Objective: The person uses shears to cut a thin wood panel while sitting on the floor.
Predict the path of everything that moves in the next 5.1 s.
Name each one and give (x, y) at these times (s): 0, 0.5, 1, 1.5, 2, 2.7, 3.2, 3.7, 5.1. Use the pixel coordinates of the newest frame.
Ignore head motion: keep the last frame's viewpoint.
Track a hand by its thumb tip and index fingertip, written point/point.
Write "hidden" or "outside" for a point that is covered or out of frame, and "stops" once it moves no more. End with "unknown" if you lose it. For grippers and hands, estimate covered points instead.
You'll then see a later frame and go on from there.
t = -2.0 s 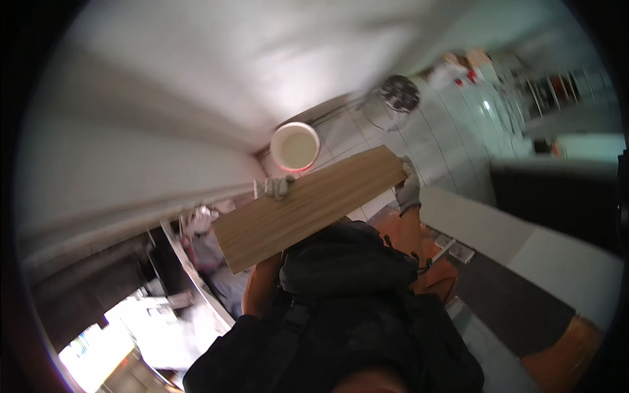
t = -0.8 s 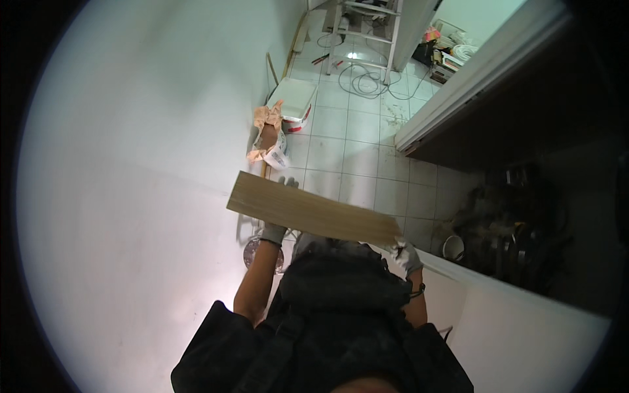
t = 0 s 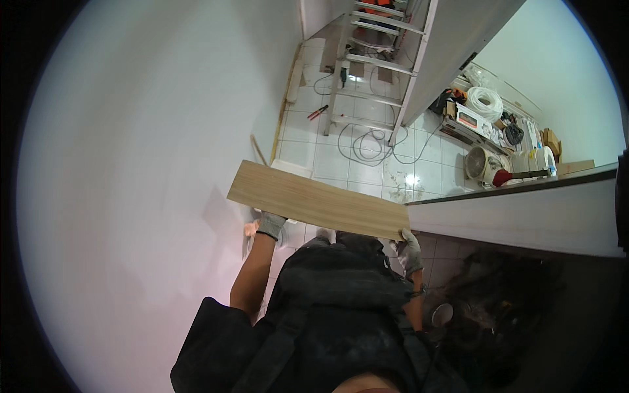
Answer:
thin wood-grain panel: (319, 202) (347, 98) (304, 38) (306, 1) outside outside (324, 14) (323, 28) (319, 25)
red-handled shears: (342, 117) (342, 117) (342, 117) (342, 117) (342, 117) (342, 117) (342, 117) (342, 117) (349, 67)
left hand: (270, 186)/(283, 177) (279, 129)/(297, 133) (271, 66)/(278, 73) (299, 3)/(299, 9) outside outside (316, 10)/(317, 14) (322, 22)/(323, 25) (310, 14)/(312, 15)
right hand: (406, 229)/(400, 227) (395, 84)/(389, 89) (317, 17)/(319, 22) outside outside (335, 5)/(337, 10) (346, 76)/(346, 81) (333, 111)/(341, 110) (345, 67)/(350, 69)

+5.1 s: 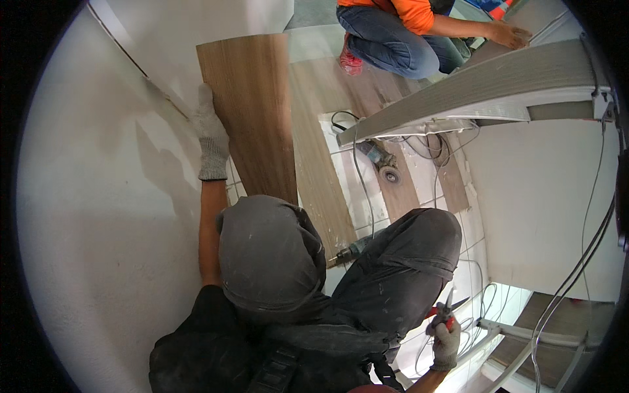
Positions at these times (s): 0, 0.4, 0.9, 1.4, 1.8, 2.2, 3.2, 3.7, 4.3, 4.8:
thin wood-grain panel: (255, 123) (268, 116) (297, 110) (329, 146) (336, 169) (336, 174) (341, 177) (341, 171) (343, 175) (342, 176)
red-handled shears: (444, 313) (429, 308) (430, 174) (382, 214) (386, 221) stops
left hand: (204, 87)/(216, 84) (217, 84)/(236, 81) (266, 67)/(274, 98) (354, 110)/(338, 116) (360, 135)/(346, 141) (364, 141)/(348, 148) (364, 141)/(344, 152) (359, 132)/(337, 144) (362, 142)/(343, 148) (364, 142)/(342, 151)
right hand: (438, 323)/(440, 304) (409, 314)/(429, 292) (422, 180)/(425, 164) (374, 222)/(375, 213) (377, 223)/(385, 216) (378, 223)/(387, 225) (377, 221)/(383, 227) (378, 221)/(383, 217) (378, 223)/(385, 229) (375, 226)/(382, 226)

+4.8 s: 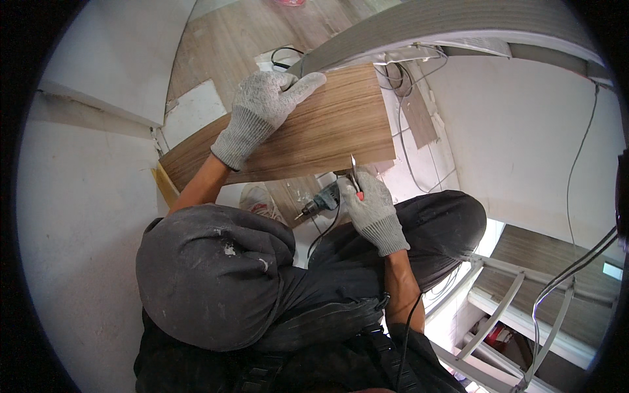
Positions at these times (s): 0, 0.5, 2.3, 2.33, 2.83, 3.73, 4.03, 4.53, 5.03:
thin wood-grain panel: (295, 131) (297, 134) (249, 109) (246, 108) (235, 107) (286, 110) (266, 91) (249, 82) (234, 71)
red-handled shears: (357, 182) (359, 183) (456, 277) (450, 277) (390, 264) (449, 143) (349, 143) (292, 149) (273, 159)
left hand: (318, 84)/(290, 99) (318, 85)/(292, 100) (254, 47)/(244, 77) (254, 46)/(246, 76) (227, 48)/(232, 48) (347, 50)/(307, 63) (336, 55)/(302, 51) (231, 113)/(242, 118) (235, 120)/(244, 113)
right hand: (344, 184)/(352, 180) (345, 183)/(350, 175) (477, 250)/(475, 247) (470, 251)/(467, 249) (395, 249)/(390, 251) (419, 156)/(407, 133) (330, 120)/(325, 119) (296, 122)/(293, 125) (277, 144)/(267, 151)

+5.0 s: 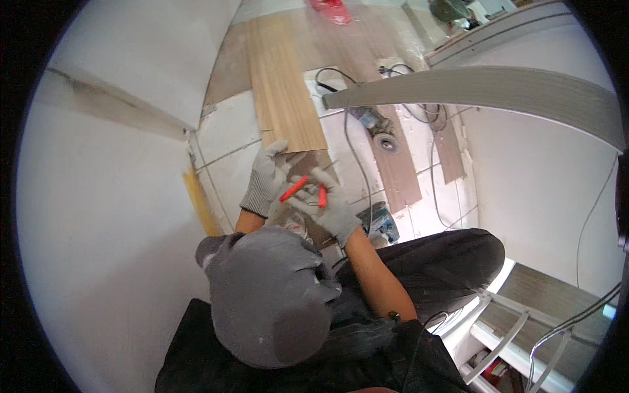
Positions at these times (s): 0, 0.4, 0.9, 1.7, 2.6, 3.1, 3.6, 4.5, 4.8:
thin wood-grain panel: (281, 88) (283, 85) (241, 82) (210, 86) (215, 86) (214, 89) (219, 84) (217, 83) (221, 80)
red-handled shears: (313, 185) (321, 179) (314, 164) (220, 162) (218, 147) (219, 148) (223, 145) stops
left hand: (278, 140)/(286, 132) (284, 138)/(285, 125) (224, 128)/(228, 124) (159, 122)/(164, 123) (168, 121)/(174, 130) (170, 119)/(178, 123) (171, 115)/(179, 120) (173, 118)/(183, 136) (179, 116)/(186, 128)
right hand: (319, 171)/(308, 176) (315, 186)/(310, 169) (294, 179)/(292, 167) (223, 182)/(218, 172) (217, 163)/(218, 161) (208, 161)/(224, 164) (211, 158)/(231, 169) (206, 155)/(218, 163) (211, 155)/(225, 159)

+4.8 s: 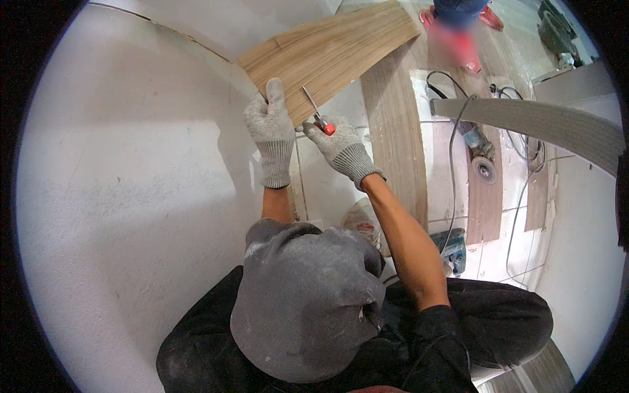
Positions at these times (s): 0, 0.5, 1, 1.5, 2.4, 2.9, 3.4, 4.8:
thin wood-grain panel: (327, 55) (325, 59) (327, 59) (331, 62) (342, 59) (338, 63) (339, 63) (370, 97)
red-handled shears: (319, 118) (318, 122) (322, 121) (328, 119) (335, 123) (334, 119) (333, 121) (357, 171)
left hand: (275, 81)/(281, 95) (278, 79)/(287, 91) (282, 82)/(285, 106) (287, 83)/(296, 99) (297, 89)/(289, 119) (297, 89)/(297, 115) (295, 87)/(303, 100) (300, 99)/(318, 102)
right hand: (303, 129)/(317, 137) (305, 130)/(310, 143) (307, 132)/(319, 149) (324, 123)/(329, 137) (335, 128)/(334, 139) (334, 123)/(343, 141) (327, 125)/(333, 150) (380, 145)/(362, 135)

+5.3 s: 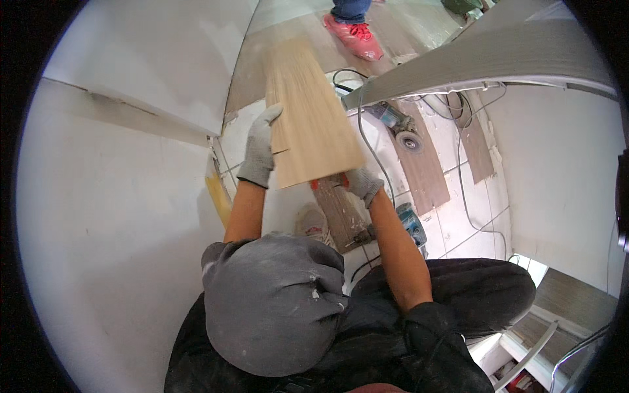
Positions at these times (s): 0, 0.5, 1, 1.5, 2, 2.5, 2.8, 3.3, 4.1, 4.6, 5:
thin wood-grain panel: (308, 118) (334, 122) (355, 156) (388, 150) (386, 173) (385, 183) (383, 182) (372, 172) (374, 176) stops
red-handled shears: (329, 181) (361, 193) (398, 208) (437, 225) (440, 226) (442, 223) (443, 217) stops
left hand: (282, 108)/(293, 105) (334, 165)/(311, 170) (389, 183)/(401, 128) (410, 130)/(388, 122) (413, 141)/(385, 141) (419, 150)/(390, 146) (417, 156)/(394, 131) (431, 182)/(412, 106) (422, 188)/(416, 119) stops
right hand: (333, 149)/(321, 150) (373, 142)/(374, 126) (416, 191)/(411, 182) (426, 233)/(431, 217) (429, 232)/(435, 213) (432, 229)/(439, 227) (429, 218)/(442, 218) (431, 229)/(445, 210) (434, 220)/(439, 218) (428, 216)/(440, 223) (435, 215)/(442, 225)

